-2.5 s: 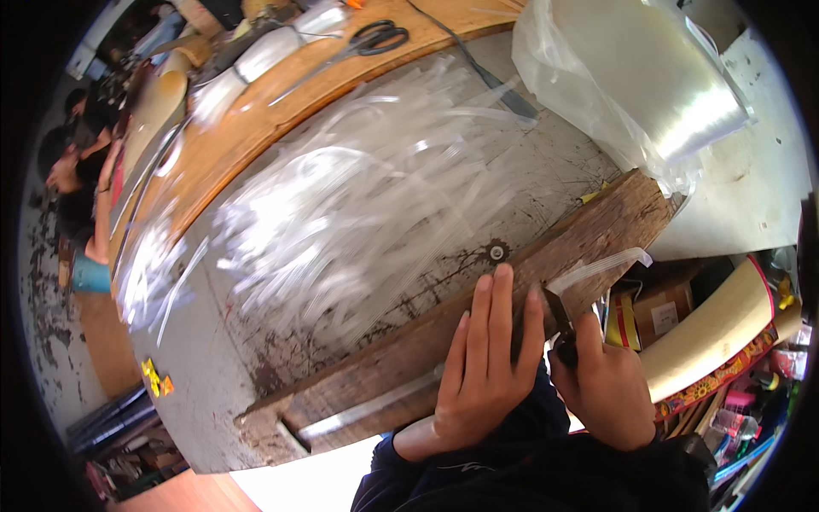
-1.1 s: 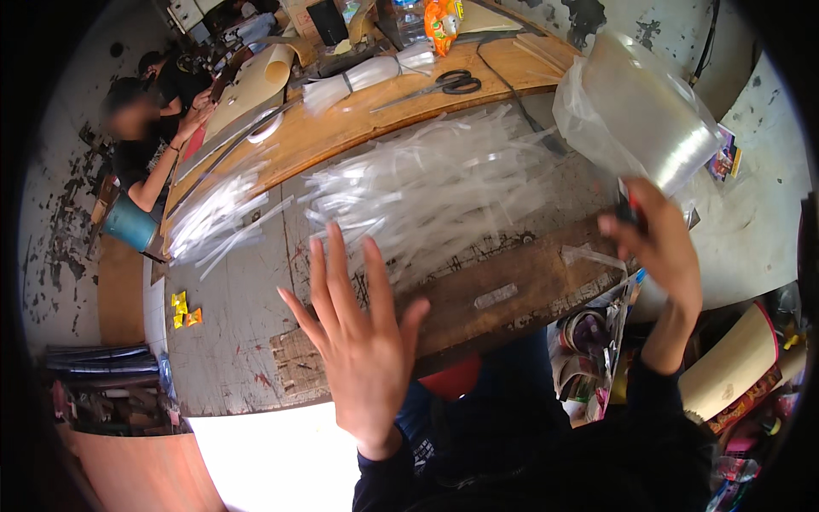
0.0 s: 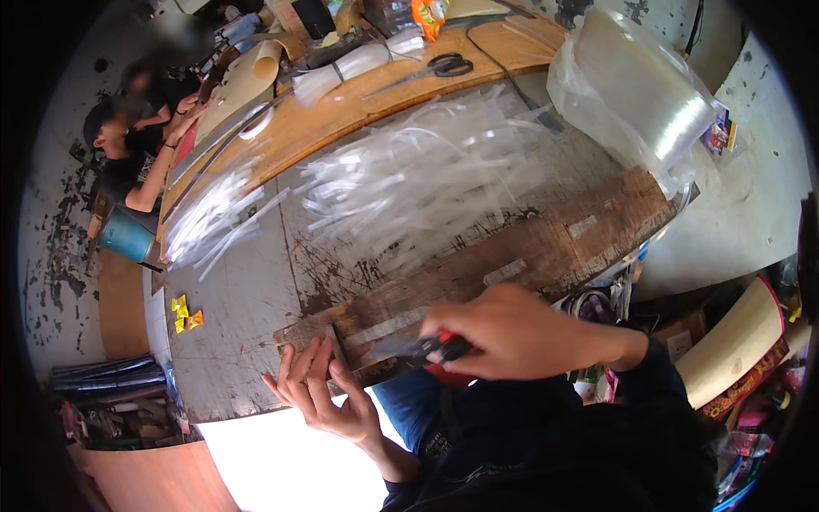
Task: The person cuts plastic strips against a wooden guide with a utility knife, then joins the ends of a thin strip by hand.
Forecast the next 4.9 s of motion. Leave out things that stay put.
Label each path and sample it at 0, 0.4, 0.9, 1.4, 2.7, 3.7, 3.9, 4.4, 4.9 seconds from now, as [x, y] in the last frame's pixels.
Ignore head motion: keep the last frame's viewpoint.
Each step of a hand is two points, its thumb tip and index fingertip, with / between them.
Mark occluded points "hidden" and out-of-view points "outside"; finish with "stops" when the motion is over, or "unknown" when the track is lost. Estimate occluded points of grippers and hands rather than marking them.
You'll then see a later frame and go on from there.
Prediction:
red and black utility knife: [433, 348] [384, 312] [385, 301] [385, 304] [613, 184] [457, 391] [457, 380] [597, 297] [625, 270]
clear plastic strip: [399, 343] [371, 345] [374, 338] [372, 338] [499, 281] [469, 293] [473, 293] [479, 290] [482, 288]
left hand: [328, 360]/[324, 344] [329, 370]/[313, 354] [353, 367]/[344, 353] [366, 380]/[360, 364] [405, 360]/[382, 328] [394, 359]/[379, 326] stops
right hand: [443, 366]/[438, 337] [391, 345]/[416, 336] [390, 329]/[417, 327] [390, 334]/[407, 330] [614, 218]/[624, 207] [460, 403]/[436, 303] [454, 395]/[436, 297] [593, 320]/[573, 237] [621, 287]/[607, 212]

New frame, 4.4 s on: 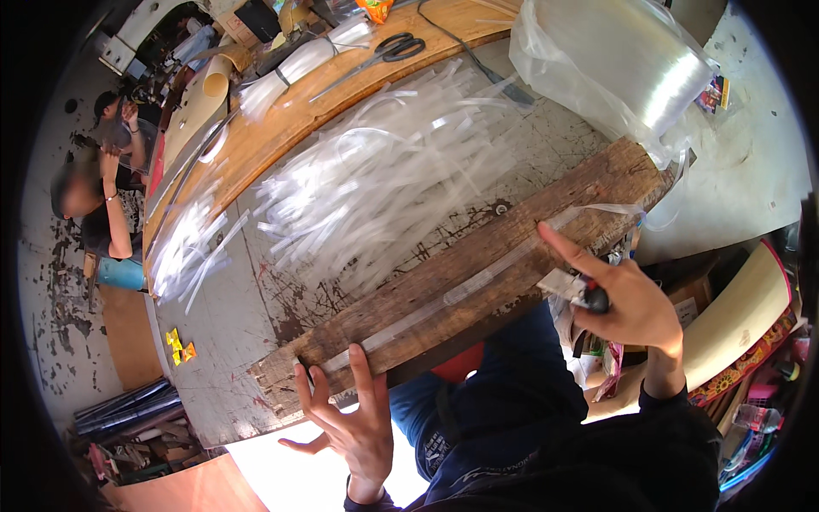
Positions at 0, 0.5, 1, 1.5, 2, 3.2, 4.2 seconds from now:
red and black utility knife: [584, 294] [615, 259] [649, 213] [654, 213] [581, 283] [576, 294] [575, 289]
clear plastic strip: [448, 298] [450, 297] [445, 296] [435, 301] [426, 325] [433, 325] [437, 333]
left hand: [378, 373]/[352, 347] [376, 374]/[351, 349] [372, 374]/[348, 347] [379, 379]/[344, 360] [522, 309]/[507, 274] [549, 276]/[543, 246] [548, 299]/[539, 267]
right hand: [581, 317]/[550, 229] [612, 277]/[589, 194] [644, 232]/[623, 169] [635, 232]/[634, 159] [580, 314]/[592, 283] [578, 323]/[597, 303] [578, 325]/[596, 294]

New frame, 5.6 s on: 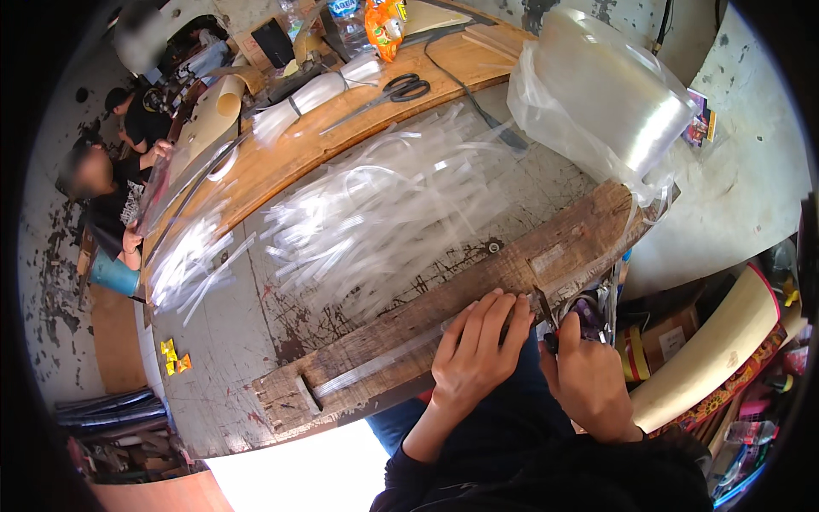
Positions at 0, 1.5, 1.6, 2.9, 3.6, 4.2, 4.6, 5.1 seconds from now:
red and black utility knife: [550, 326] [525, 385] [528, 387] [488, 370] [499, 340] [466, 311] [471, 321] [526, 344]
long clear plastic strip: [621, 243] [621, 243] [621, 243] [437, 381] [449, 374] [438, 346] [454, 348] [472, 348]
left hand: [525, 314]/[522, 297] [140, 177]/[130, 140] [212, 129]/[196, 92] [419, 388]/[423, 373] [425, 389]/[423, 385] [413, 374]/[406, 366] [440, 353]/[439, 337] [440, 363]/[437, 353]
right hand: [542, 350]/[566, 341] [521, 404]/[532, 379] [523, 408]/[533, 382] [472, 414]/[477, 375] [490, 359]/[496, 328] [467, 333]/[478, 309] [472, 344]/[489, 321] [495, 357]/[493, 323]

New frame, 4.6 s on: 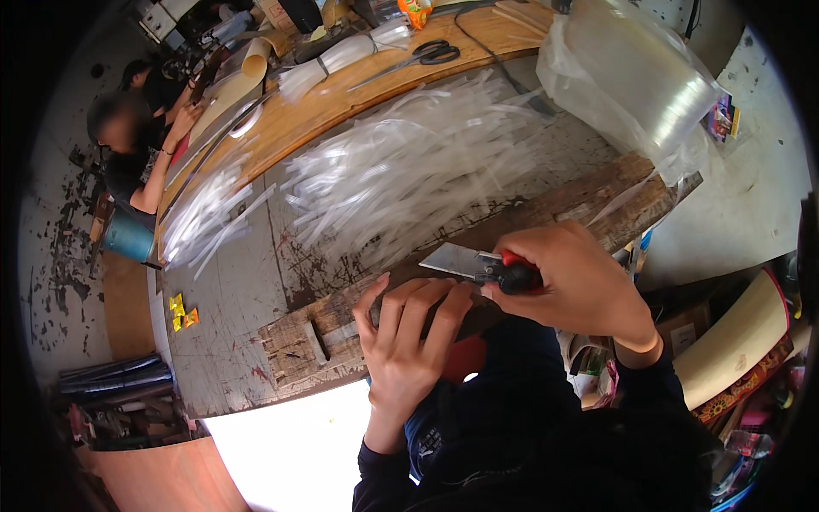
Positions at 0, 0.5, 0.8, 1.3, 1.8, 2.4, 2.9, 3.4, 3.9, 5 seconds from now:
red and black utility knife: [496, 270] [553, 295] [611, 217] [622, 205] [570, 206] [552, 216] [482, 176] [462, 195] [457, 197] [469, 193]
long clear plastic strip: [479, 292] [495, 289] [517, 275] [530, 271] [509, 260] [471, 270] [476, 268] [457, 274] [460, 268] [467, 285]
left hand: [460, 307]/[462, 287] [461, 313]/[460, 300] [448, 322]/[449, 311] [482, 316]/[462, 269] [461, 297]/[457, 284] [388, 324]/[370, 316] [472, 304]/[468, 274] [390, 319]/[376, 301] [530, 334]/[515, 279] [432, 318]/[435, 293]
right hand: [496, 294]/[514, 273] [520, 308]/[520, 268] [586, 238]/[591, 195] [599, 216]/[604, 189] [565, 225]/[569, 195] [553, 234]/[546, 196] [496, 184]/[487, 168] [478, 206]/[470, 188] [472, 212]/[460, 190] [476, 207]/[471, 186]

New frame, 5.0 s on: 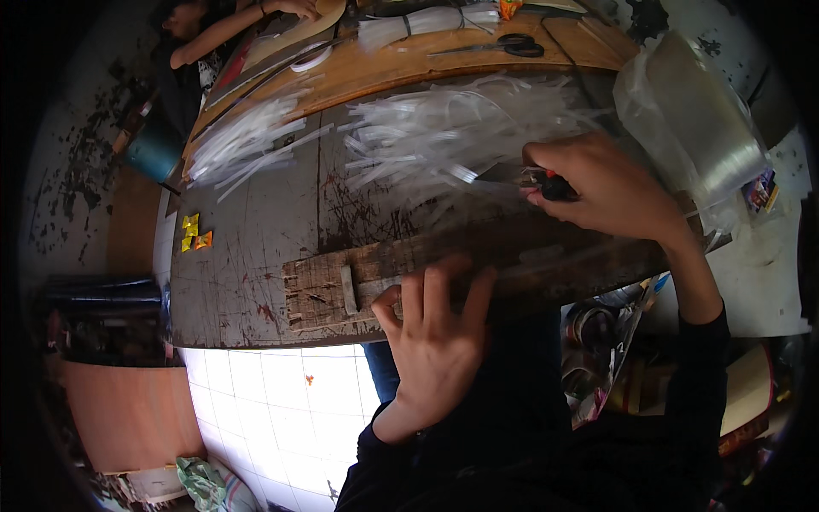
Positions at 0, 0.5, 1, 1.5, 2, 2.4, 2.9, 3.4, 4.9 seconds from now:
red and black utility knife: [540, 180] [559, 226] [570, 219] [567, 223] [654, 188] [654, 198] [663, 195] [529, 368] [670, 280]
long clear plastic strip: [512, 270] [488, 265] [485, 267] [486, 268] [534, 256] [543, 257] [542, 264] [548, 266] [514, 275]
left hand: [471, 294]/[483, 269] [504, 323]/[481, 288] [510, 325]/[483, 290] [498, 327]/[490, 290] [484, 320]/[472, 287] [469, 316]/[466, 286] [468, 318]/[466, 286] [471, 315]/[462, 291] [486, 319]/[480, 288]
right hand: [543, 196]/[544, 174] [552, 254]/[572, 245] [561, 250]/[573, 245] [559, 250]/[571, 238] [643, 227]/[648, 214] [649, 229]/[662, 225] [658, 232]/[671, 220] [527, 374]/[515, 274] [677, 294]/[678, 229]

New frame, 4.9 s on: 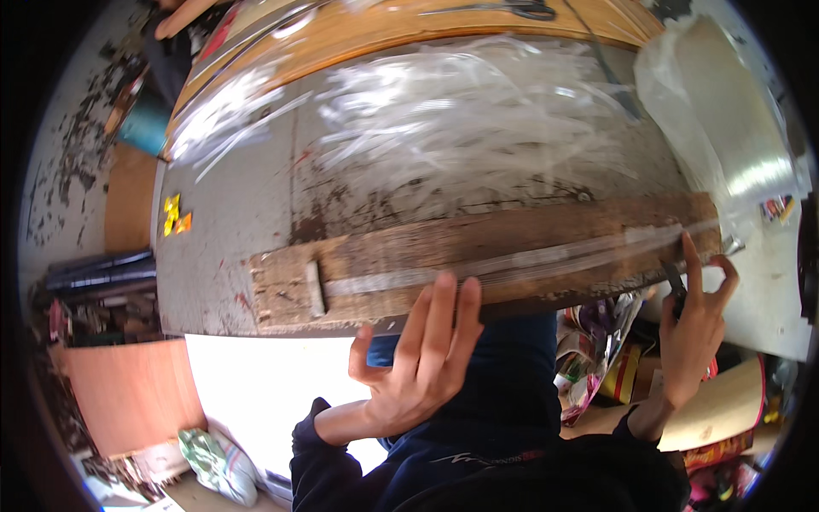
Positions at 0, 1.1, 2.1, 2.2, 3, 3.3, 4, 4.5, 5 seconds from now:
red and black utility knife: [677, 288] [666, 296] [655, 301] [655, 300] [652, 309] [654, 310] [679, 293] [679, 299] [680, 301]
long clear plastic strip: [505, 269] [549, 266] [581, 257] [587, 253] [602, 252] [593, 258] [495, 282] [497, 283] [498, 287]
left hand: [470, 317]/[465, 285] [453, 324]/[435, 293] [452, 316]/[433, 289] [451, 305]/[435, 280] [626, 281]/[634, 255] [626, 283]/[638, 256] [649, 280]/[667, 242] [649, 280]/[664, 243] [655, 280]/[661, 250]
right hand: [682, 303]/[692, 235] [665, 300]/[688, 235] [648, 305]/[667, 240] [648, 305]/[665, 240] [632, 311]/[660, 244] [637, 314]/[661, 248] [665, 284]/[676, 240] [662, 284]/[679, 240] [665, 278]/[689, 239]

